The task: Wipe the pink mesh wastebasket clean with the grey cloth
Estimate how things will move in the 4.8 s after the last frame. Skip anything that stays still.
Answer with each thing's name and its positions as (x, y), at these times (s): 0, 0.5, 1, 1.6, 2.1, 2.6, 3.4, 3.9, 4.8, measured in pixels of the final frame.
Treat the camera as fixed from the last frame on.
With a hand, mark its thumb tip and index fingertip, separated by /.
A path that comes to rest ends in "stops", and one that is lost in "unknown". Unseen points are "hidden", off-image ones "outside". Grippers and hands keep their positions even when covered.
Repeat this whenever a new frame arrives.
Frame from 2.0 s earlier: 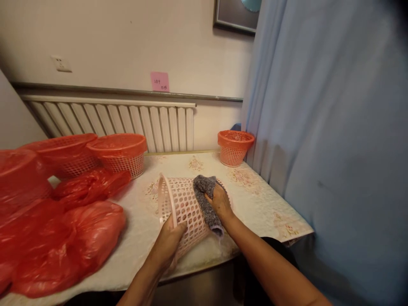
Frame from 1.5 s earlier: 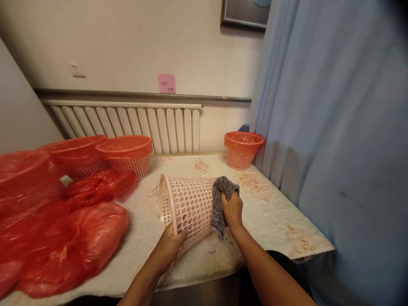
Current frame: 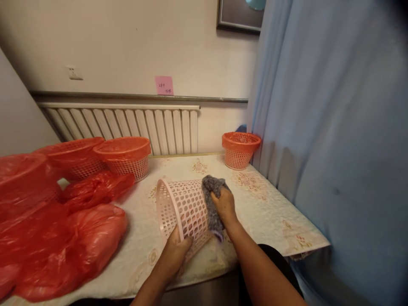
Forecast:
pink mesh wastebasket: (189, 212) (190, 207) (191, 217) (188, 215) (187, 213) (193, 215) (192, 214) (194, 206) (191, 212)
grey knitted cloth: (214, 202) (197, 218) (210, 210) (205, 214) (202, 216) (195, 227) (226, 200) (193, 220) (221, 202)
left hand: (196, 236)/(196, 214) (193, 234)/(196, 215) (196, 266)/(206, 249) (189, 234)/(192, 214) (186, 233)/(190, 213) (201, 259)/(208, 243) (194, 237)/(195, 212) (196, 244)/(199, 225) (197, 236)/(194, 211)
right hand: (213, 192)/(213, 189) (196, 211)/(194, 204) (206, 197)/(205, 194) (202, 206)/(201, 203) (201, 208)/(200, 203) (189, 219)/(187, 213) (225, 189)/(224, 191) (186, 225)/(184, 218) (221, 191)/(221, 190)

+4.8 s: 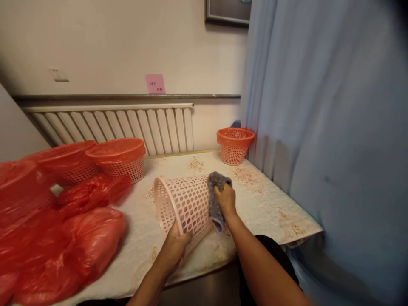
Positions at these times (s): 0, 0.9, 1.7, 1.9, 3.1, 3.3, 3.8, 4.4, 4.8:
grey knitted cloth: (217, 197) (199, 220) (222, 195) (205, 210) (222, 195) (205, 210) (193, 224) (203, 214) (224, 199)
left hand: (194, 231)/(191, 207) (204, 264)/(212, 243) (194, 234)/(195, 212) (192, 235)/(196, 212) (190, 233)/(192, 211) (190, 230)/(193, 208) (198, 255)/(204, 242) (195, 238)/(199, 212) (192, 240)/(197, 213)
right hand: (217, 186)/(217, 186) (194, 210)/(192, 202) (223, 185)/(224, 187) (205, 199)/(204, 195) (225, 183)/(225, 185) (205, 198)/(206, 193) (188, 217)/(185, 209) (200, 202)/(198, 194) (222, 187)/(223, 189)

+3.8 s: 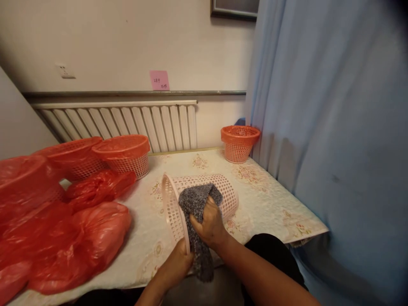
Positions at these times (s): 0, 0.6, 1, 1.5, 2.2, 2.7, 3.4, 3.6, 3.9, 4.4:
grey knitted cloth: (198, 219) (208, 210) (228, 196) (198, 217) (207, 212) (210, 207) (202, 219) (202, 216) (224, 197) (196, 214)
left hand: (202, 250)/(208, 238) (201, 234)/(204, 208) (197, 236)/(202, 209) (195, 248)/(204, 225) (204, 229)/(203, 204) (195, 227)/(198, 203) (208, 262)/(216, 242) (201, 237)/(202, 211) (200, 237)/(202, 209) (199, 235)/(204, 218)
right hand: (193, 213)/(191, 205) (204, 198)/(203, 191) (226, 184)/(228, 186) (192, 218)/(189, 212) (205, 198)/(203, 190) (211, 195)/(211, 189) (197, 211)/(194, 204) (197, 210)/(193, 204) (222, 184)/(221, 184) (192, 217)/(189, 210)

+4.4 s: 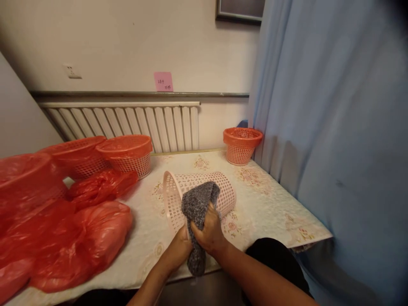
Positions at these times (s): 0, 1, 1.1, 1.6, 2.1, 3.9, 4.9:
pink mesh wastebasket: (198, 199) (196, 205) (196, 204) (199, 204) (193, 201) (190, 194) (197, 197)
grey knitted cloth: (198, 215) (228, 198) (228, 198) (202, 216) (225, 199) (203, 220) (196, 208)
left hand: (201, 236)/(206, 220) (200, 232)/(203, 209) (198, 231)/(201, 207) (199, 245)/(209, 230) (196, 221)/(199, 203) (184, 186)/(185, 183) (194, 228)/(200, 223)
right hand: (194, 218)/(191, 210) (227, 185)/(226, 185) (229, 184)/(229, 185) (197, 213)/(194, 203) (225, 186)/(226, 185) (201, 207)/(203, 201) (187, 224)/(184, 211)

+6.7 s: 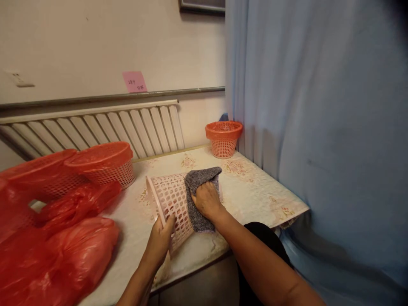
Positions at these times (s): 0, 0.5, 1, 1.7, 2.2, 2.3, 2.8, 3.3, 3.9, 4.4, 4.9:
pink mesh wastebasket: (178, 207) (181, 202) (181, 198) (178, 196) (178, 195) (178, 195) (180, 194) (181, 194) (181, 194) (182, 194) (182, 191)
grey knitted cloth: (201, 197) (183, 207) (179, 206) (173, 197) (172, 195) (172, 196) (175, 195) (175, 195) (175, 199) stops
left hand: (175, 213)/(177, 210) (174, 211)/(178, 201) (171, 198)/(172, 195) (165, 189)/(165, 186) (164, 186)/(163, 183) (164, 186)/(164, 183) (164, 187)/(165, 184) (163, 186)/(165, 183) (163, 192)/(165, 186) (164, 194)/(166, 188) (166, 197)/(167, 191)
right hand: (192, 193)/(197, 192) (173, 226)/(177, 220) (182, 210)/(185, 213) (197, 196)/(195, 196) (193, 192)/(191, 179) (191, 196)/(187, 180) (172, 230)/(166, 205) (165, 244)/(167, 245) (169, 248)/(169, 249) stops

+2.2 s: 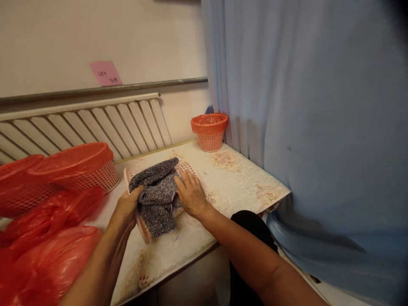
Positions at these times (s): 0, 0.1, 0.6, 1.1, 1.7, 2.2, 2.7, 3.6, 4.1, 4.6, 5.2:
pink mesh wastebasket: (163, 194) (163, 194) (165, 193) (166, 193) (166, 193) (167, 193) (167, 190) (166, 192) (165, 193) (168, 198) (171, 203)
grey knitted cloth: (156, 196) (155, 196) (159, 195) (160, 195) (160, 199) (161, 199) (162, 199) (162, 205) (164, 211) (169, 216) (164, 223)
left hand: (146, 186)/(146, 183) (146, 186)/(146, 184) (145, 188)/(148, 184) (145, 187)/(148, 183) (144, 193)/(148, 186) (146, 195)/(150, 188) (149, 198)/(151, 192) unknown
right hand: (178, 190)/(175, 177) (176, 193)/(171, 178) (158, 231)/(148, 206) (151, 246)/(154, 246) (157, 249)/(158, 250) (155, 251)/(157, 251) (154, 250)/(154, 250) (146, 257)/(139, 222) (151, 237)/(149, 206) (172, 210)/(157, 194) (164, 225)/(143, 212)

